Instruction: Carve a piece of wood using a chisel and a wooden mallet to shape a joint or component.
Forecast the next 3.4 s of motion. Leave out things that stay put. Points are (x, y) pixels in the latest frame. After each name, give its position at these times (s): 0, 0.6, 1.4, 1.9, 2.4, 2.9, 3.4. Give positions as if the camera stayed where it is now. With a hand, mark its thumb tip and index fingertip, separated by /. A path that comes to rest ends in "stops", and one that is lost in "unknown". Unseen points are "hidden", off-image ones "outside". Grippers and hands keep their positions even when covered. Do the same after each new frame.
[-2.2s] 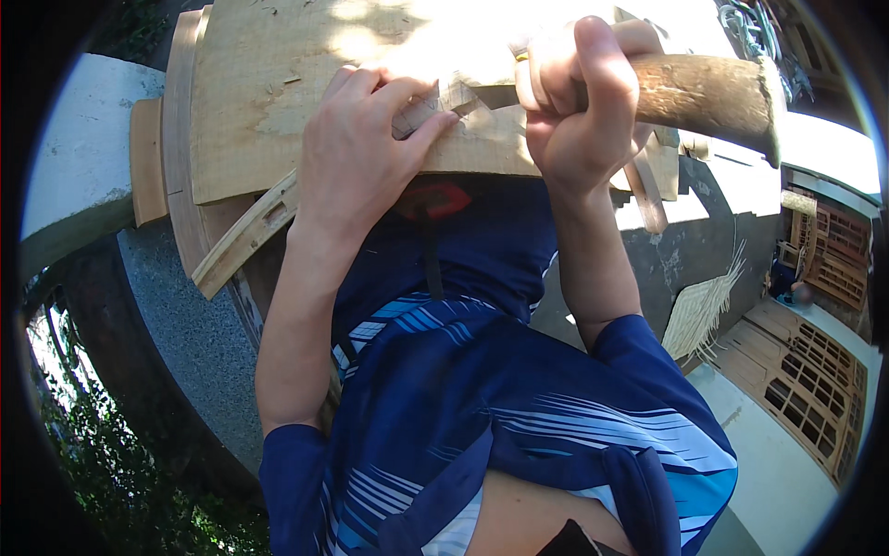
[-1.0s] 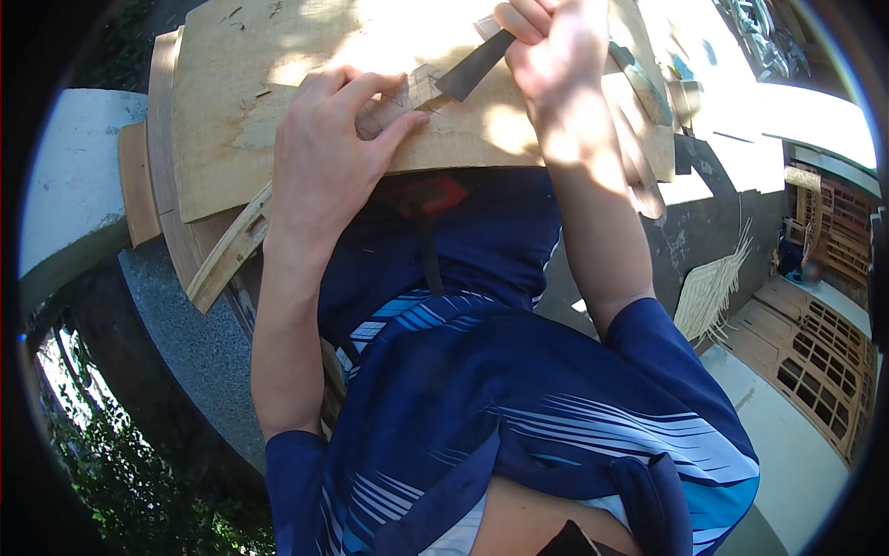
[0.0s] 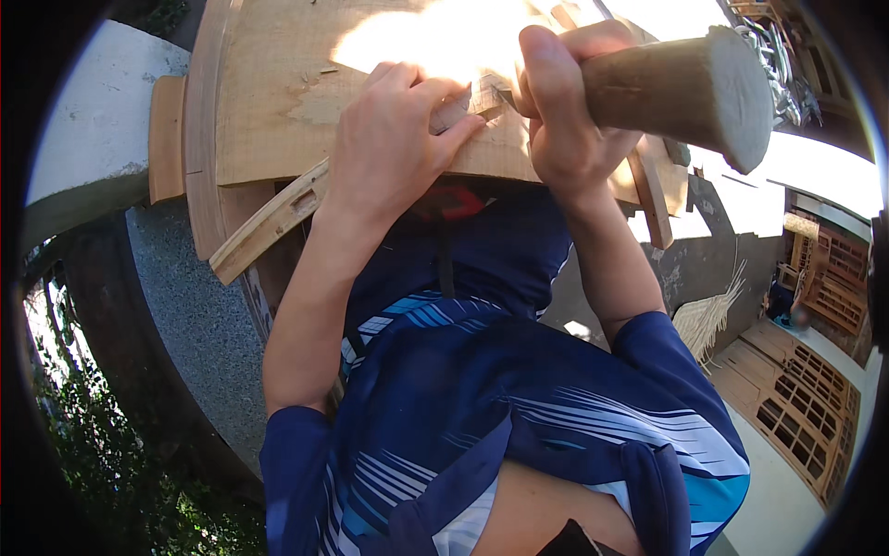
chisel with thick wooden handle: (618, 86) (550, 76) (553, 76) (612, 66) (651, 70) (605, 134) (617, 139)
curved wooden piece with mortise: (317, 183) (318, 180) (312, 182) (311, 183) (314, 186) (332, 181) (337, 180)
right hand: (520, 51)/(520, 55) outside/(620, 20) (637, 11)/(624, 40) outside/(620, 55) (571, 21)/(579, 47) (529, 82)/(550, 83) (538, 80)/(564, 94)

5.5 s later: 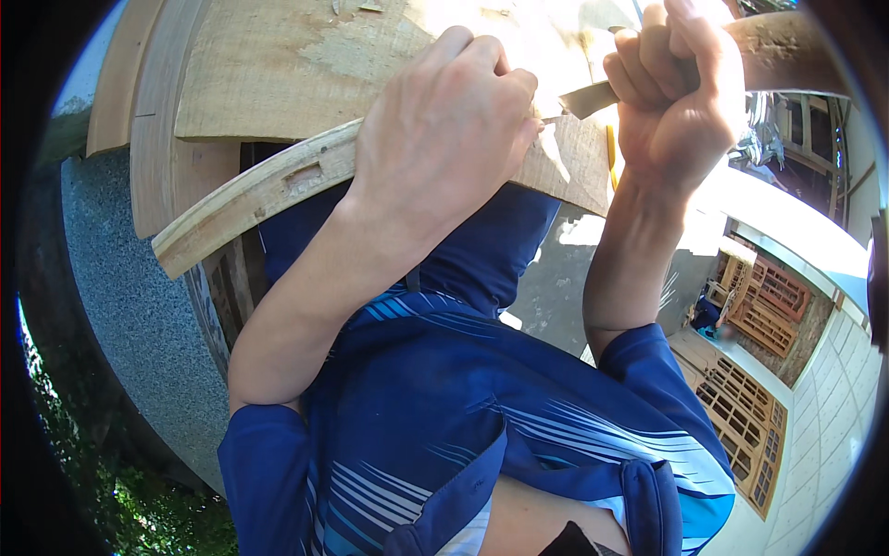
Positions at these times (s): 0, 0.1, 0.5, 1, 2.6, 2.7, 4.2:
chisel with thick wooden handle: (694, 69) (695, 67) (711, 81) (706, 77) (709, 211) (707, 211) (702, 109)
curved wooden piece with mortise: (340, 153) (340, 153) (339, 156) (334, 159) (316, 153) (314, 153) (322, 156)
left hand: (532, 121)/(521, 88) (529, 121)/(520, 87) (527, 122)/(517, 94) (526, 120)/(516, 94) (507, 115)/(500, 73) (507, 115)/(500, 74) (512, 117)/(510, 75)
right hand: (690, 6)/(693, 82) (705, 7)/(703, 80) (718, 35)/(717, 85) (723, 35)/(714, 79) (697, 157)/(675, 167) (690, 156)/(669, 166) (725, 74)/(707, 111)

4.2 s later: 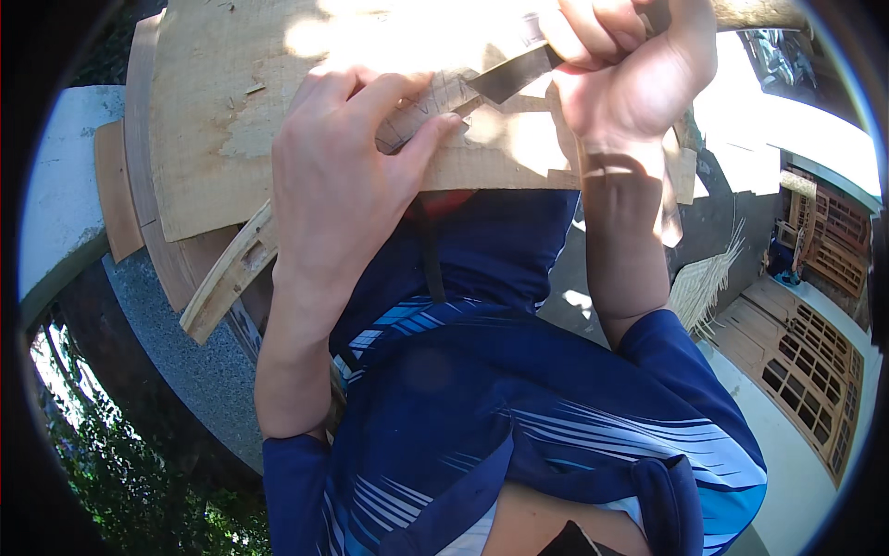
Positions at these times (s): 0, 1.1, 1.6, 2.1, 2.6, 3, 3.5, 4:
chisel with thick wooden handle: (650, 19) (522, 76) (677, 118) (697, 155) (616, 253) (620, 96) (650, 65) (508, 43)
curved wooden piece with mortise: (265, 229) (255, 242) (260, 234) (266, 225) (277, 222) (291, 219) (288, 226) (265, 230)
right hand: outside/(657, 19) (649, 50)/(627, 45) (715, 71)/(678, 103) (630, 81)/(608, 120) (535, 187)/(557, 170) (600, 41)/(612, 71) outside/(656, 49) outside

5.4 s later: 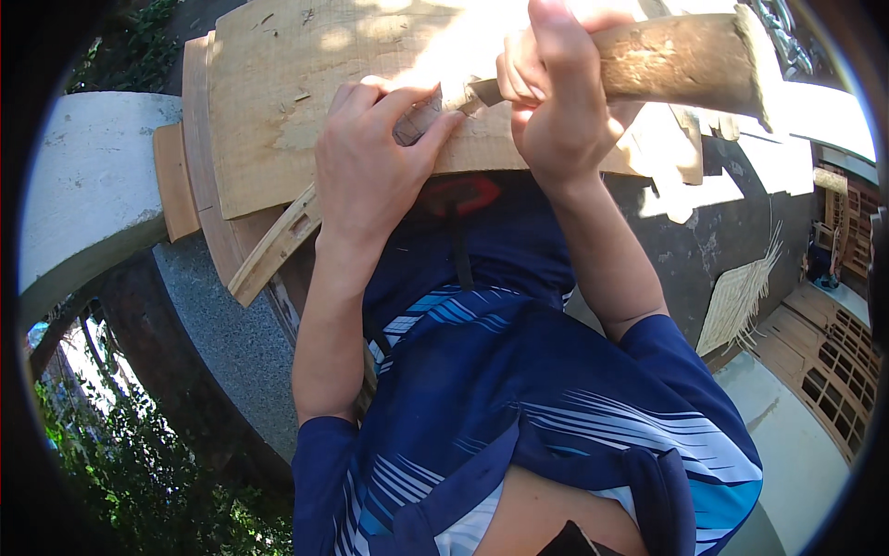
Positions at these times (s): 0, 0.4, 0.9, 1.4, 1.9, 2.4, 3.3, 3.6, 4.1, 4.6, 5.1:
chisel with thick wooden handle: (618, 63) (510, 52) (457, 47) (514, 68) (613, 78) (655, 110) (584, 39) (601, 43) (609, 38) (616, 73) (600, 103)
curved wooden piece with mortise: (308, 207) (307, 220) (304, 214) (308, 209) (294, 212) (298, 217) (326, 216) (323, 216) (308, 220) (295, 218) (297, 208)
left hand: (450, 120)/(426, 94) (452, 121)/(432, 87) (452, 120)/(434, 82) (452, 118)/(431, 88) (442, 120)/(419, 88) (451, 121)/(425, 94) (458, 122)/(437, 93) (454, 122)/(433, 95) (451, 124)/(432, 94) (448, 124)/(424, 91) (442, 106)/(409, 78)
right hand: (535, 3)/(536, 26) outside outside outside/(545, 1) (629, 27)/(604, 58) (592, 83)/(582, 85) outside/(576, 30) outside/(601, 25) outside/(613, 32) (647, 40)/(618, 65) (651, 85)/(605, 99)

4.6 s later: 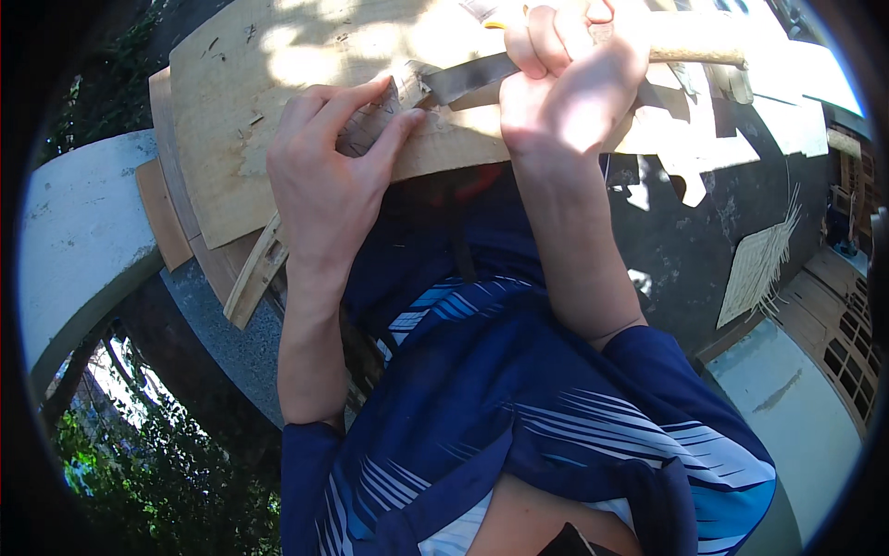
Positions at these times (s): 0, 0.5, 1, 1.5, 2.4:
chisel with thick wooden handle: (597, 36) (585, 72) (707, 83) (768, 204) (753, 249)
curved wooden piece with mortise: (279, 234) (280, 224) (319, 219) (375, 240) (375, 240)
left hand: (413, 119)/(381, 87) (404, 100)/(364, 75) (281, 84)/(158, 104) (200, 348)/(188, 302) (319, 280)/(358, 225)
right hand: outside/(598, 26) (644, 46)/(590, 68) (817, 93)/(758, 58) (796, 181)/(769, 218) (734, 202)/(731, 221)

